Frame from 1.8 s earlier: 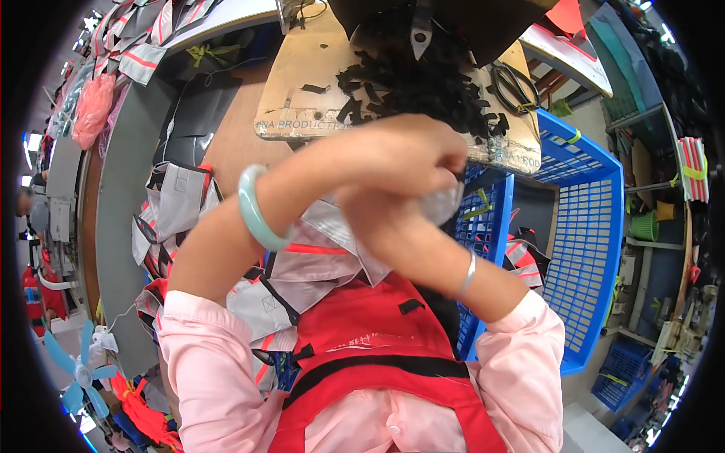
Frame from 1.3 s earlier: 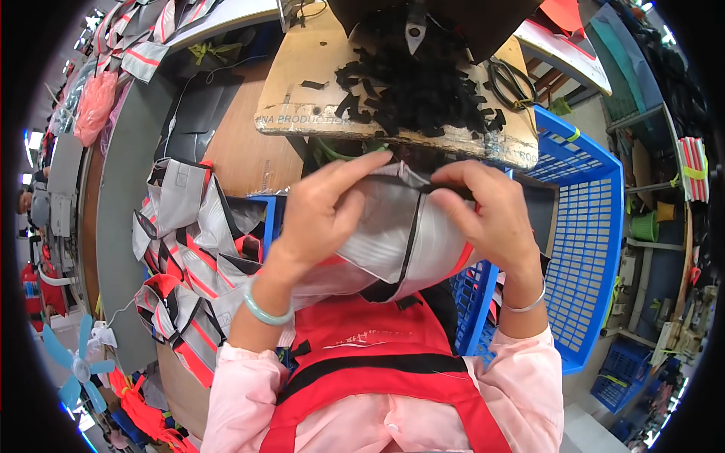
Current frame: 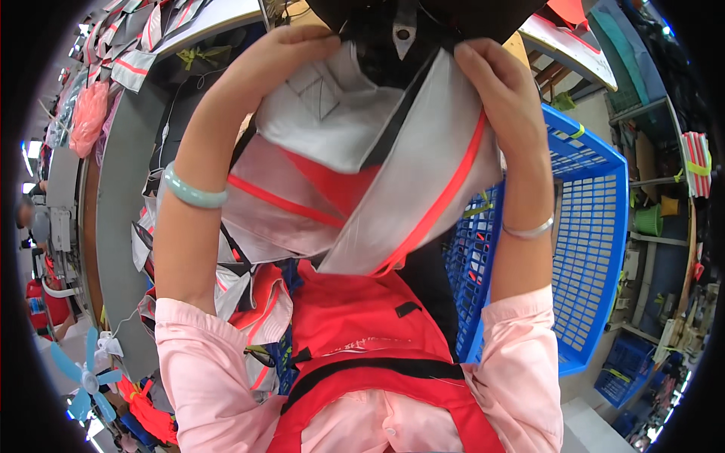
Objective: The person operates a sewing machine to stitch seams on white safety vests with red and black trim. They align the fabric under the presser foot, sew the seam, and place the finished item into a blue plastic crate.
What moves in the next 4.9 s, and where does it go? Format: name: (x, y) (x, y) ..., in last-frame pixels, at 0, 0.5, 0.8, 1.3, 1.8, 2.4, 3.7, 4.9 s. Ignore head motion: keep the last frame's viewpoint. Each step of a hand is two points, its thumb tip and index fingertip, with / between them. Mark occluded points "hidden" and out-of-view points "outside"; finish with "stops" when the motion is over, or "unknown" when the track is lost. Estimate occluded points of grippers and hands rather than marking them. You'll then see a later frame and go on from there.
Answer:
grey vest piece with red stripes and black trim: (362, 164) (350, 190) (356, 181) (366, 173) (355, 257) (379, 222) (338, 221) (341, 193)
left hand: (340, 53)/(343, 50) (384, 103)/(384, 97) (387, 81)/(383, 79) (377, 57)/(376, 60) (441, 209)/(448, 196) (347, 163)/(357, 145) (356, 110)/(354, 105) (389, 73)/(386, 64)
right hand: (454, 63)/(445, 66) (425, 102)/(424, 101) (424, 73)/(419, 82) (446, 51)/(435, 58) (357, 244)/(343, 221) (445, 165)/(445, 158) (429, 187)/(429, 170) (422, 60)/(414, 70)

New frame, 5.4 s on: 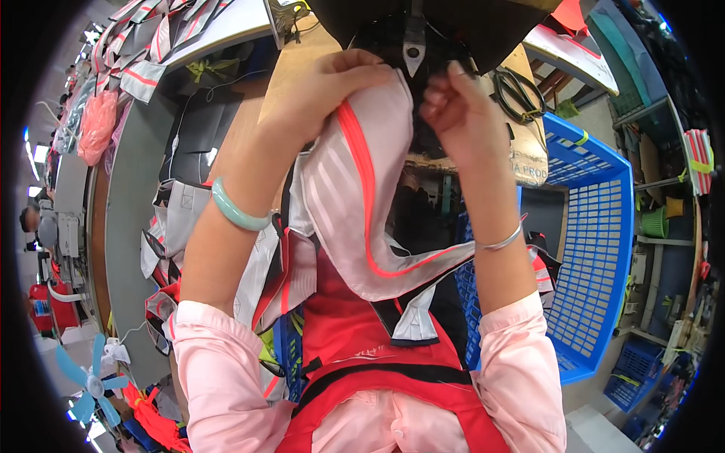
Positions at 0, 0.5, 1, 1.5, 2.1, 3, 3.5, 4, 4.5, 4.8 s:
grey vest piece with red stripes and black trim: (357, 210) (377, 295) (403, 292) (391, 197) (380, 186) (385, 186) (376, 239) (368, 217) (372, 208) (379, 215)
left hand: (384, 73)/(385, 72) (433, 218)/(436, 197) (369, 256)/(366, 234) (363, 122)/(361, 118) (354, 70)/(356, 82) (349, 91)/(347, 96) (384, 146)/(378, 132) (377, 108)/(378, 97) (381, 93)/(386, 88) (370, 120)/(369, 114)
right hand: (450, 71)/(440, 76) (363, 241)/(356, 220) (468, 235)/(469, 223) (436, 108)/(431, 115) (430, 81)/(420, 90) (452, 91)/(445, 94) (429, 118)/(426, 117) (420, 88)/(415, 99) (429, 76)/(421, 85) (440, 115)/(441, 113)

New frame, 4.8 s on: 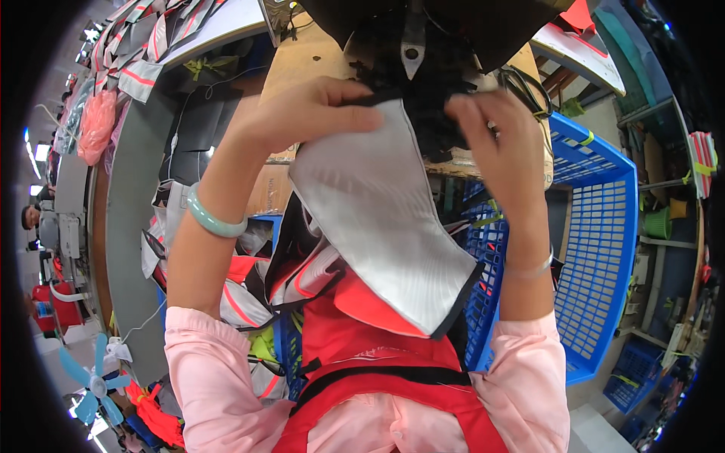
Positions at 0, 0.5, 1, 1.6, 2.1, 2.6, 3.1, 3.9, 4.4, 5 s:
grey vest piece with red stripes and black trim: (379, 221) (409, 304) (445, 279) (435, 212) (423, 198) (463, 294) (495, 287) (554, 272) stops
grey vest piece with red stripes and black trim: hidden (215, 290) (329, 306) (310, 235) (305, 219) (282, 242) (309, 334) (240, 281) (336, 284) (346, 206)
left hand: (372, 121)/(372, 113) (398, 255)/(413, 208) (338, 231)/(348, 222) (348, 89)/(346, 115) (346, 67)/(344, 91) (232, 141)/(256, 145) (312, 259)/(304, 268) (331, 300)/(320, 265) (388, 202)/(387, 179) (391, 103)/(386, 99)
right hand: (446, 119)/(448, 117) (399, 253)/(405, 238) (459, 232)/(455, 219) (445, 98)/(439, 105) (443, 83)/(438, 90) (624, 292)/(615, 288) unknown

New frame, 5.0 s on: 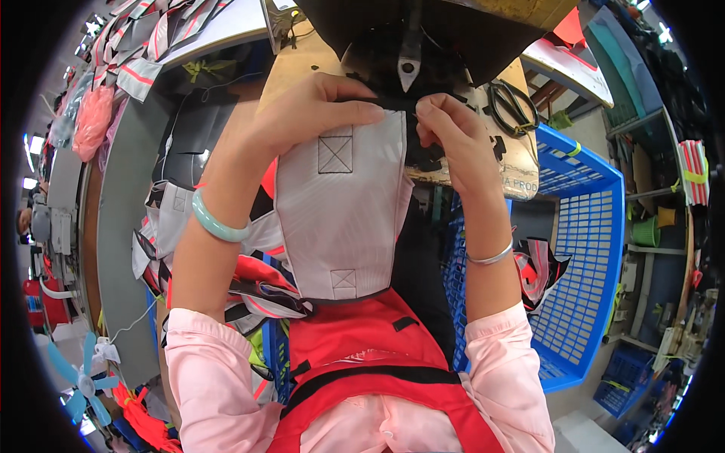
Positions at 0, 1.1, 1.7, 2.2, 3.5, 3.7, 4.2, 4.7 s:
grey vest piece with red stripes and black trim: (340, 210) (360, 240) (382, 269) (352, 297) (348, 187) (345, 193) (374, 264) (380, 241)
left hand: (383, 114)/(378, 111) (373, 180)/(376, 170) (377, 244)/(375, 238) (372, 250)/(368, 249) (362, 88)/(376, 81) (339, 88)/(356, 87) (399, 190)/(398, 183) (393, 172)/(389, 159)
right hand: (423, 107)/(417, 114) (405, 207)/(396, 188) (440, 243)/(460, 208) (418, 267)/(418, 255) (427, 94)/(423, 106) (434, 114)/(430, 124) (426, 178)/(418, 165) (423, 147)/(419, 146)

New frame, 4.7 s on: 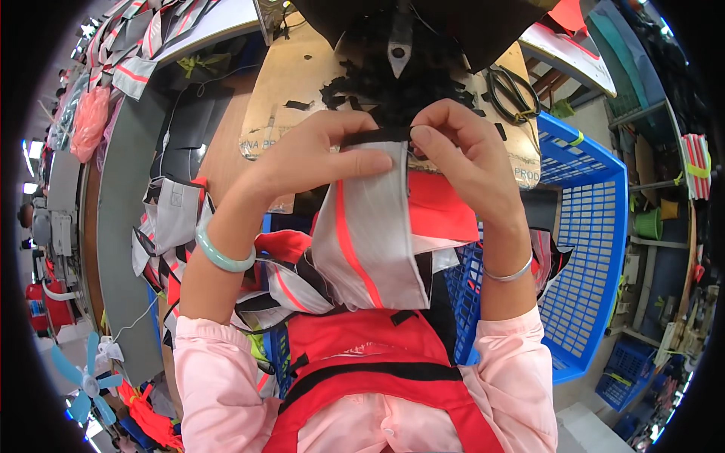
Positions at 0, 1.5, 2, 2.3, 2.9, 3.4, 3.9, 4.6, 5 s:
grey vest piece with red stripes and black trim: (374, 232) (379, 264) (413, 325) (406, 295) (373, 204) (378, 185) (367, 243) (371, 207) (380, 202)
left hand: (387, 160)/(383, 147) (398, 211)/(401, 204) (410, 286)/(409, 276) (393, 231)/(408, 208) (358, 102)/(357, 106) (351, 72)/(357, 72) (381, 147)/(380, 136) (376, 95)/(369, 83) (381, 83)/(376, 73)
right hand: (418, 134)/(414, 133) (395, 266)/(396, 248) (486, 281)/(522, 225) (434, 243)/(435, 220) (416, 112)/(416, 117) (413, 84)/(410, 87) (425, 142)/(419, 133) (414, 83)/(408, 94) (418, 74)/(407, 80)

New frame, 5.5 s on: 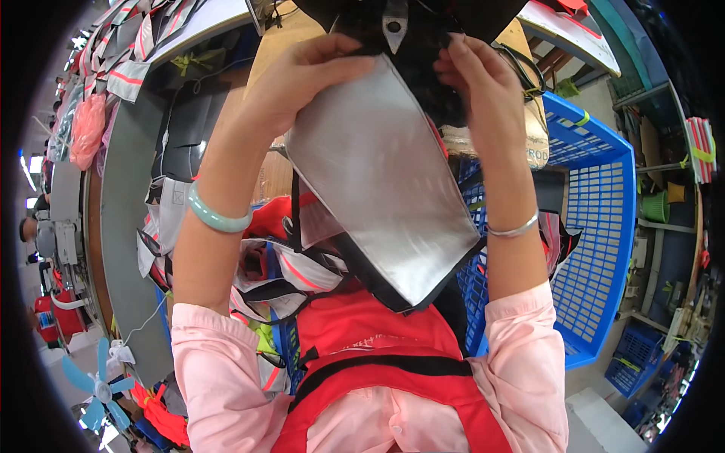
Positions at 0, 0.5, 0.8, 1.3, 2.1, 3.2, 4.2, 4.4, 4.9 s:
grey vest piece with red stripes and black trim: (379, 187) (433, 295) (445, 290) (393, 236) (380, 173) (368, 206) (362, 183) (349, 227) (421, 266)
left hand: (370, 69)/(366, 61) (458, 186)/(450, 163) (401, 238)/(412, 200) (342, 142)/(344, 140) (349, 48)/(347, 52) (375, 101)/(365, 81) (362, 73)/(365, 68) (384, 138)/(382, 127) (428, 169)/(425, 183)
right hand: (453, 45)/(447, 51) (364, 207)/(353, 184) (418, 224)/(411, 198) (439, 135)/(435, 134) (428, 58)/(421, 70) (418, 81)/(418, 87) (446, 51)/(435, 54) (381, 179)/(380, 167) (374, 231)/(376, 217)

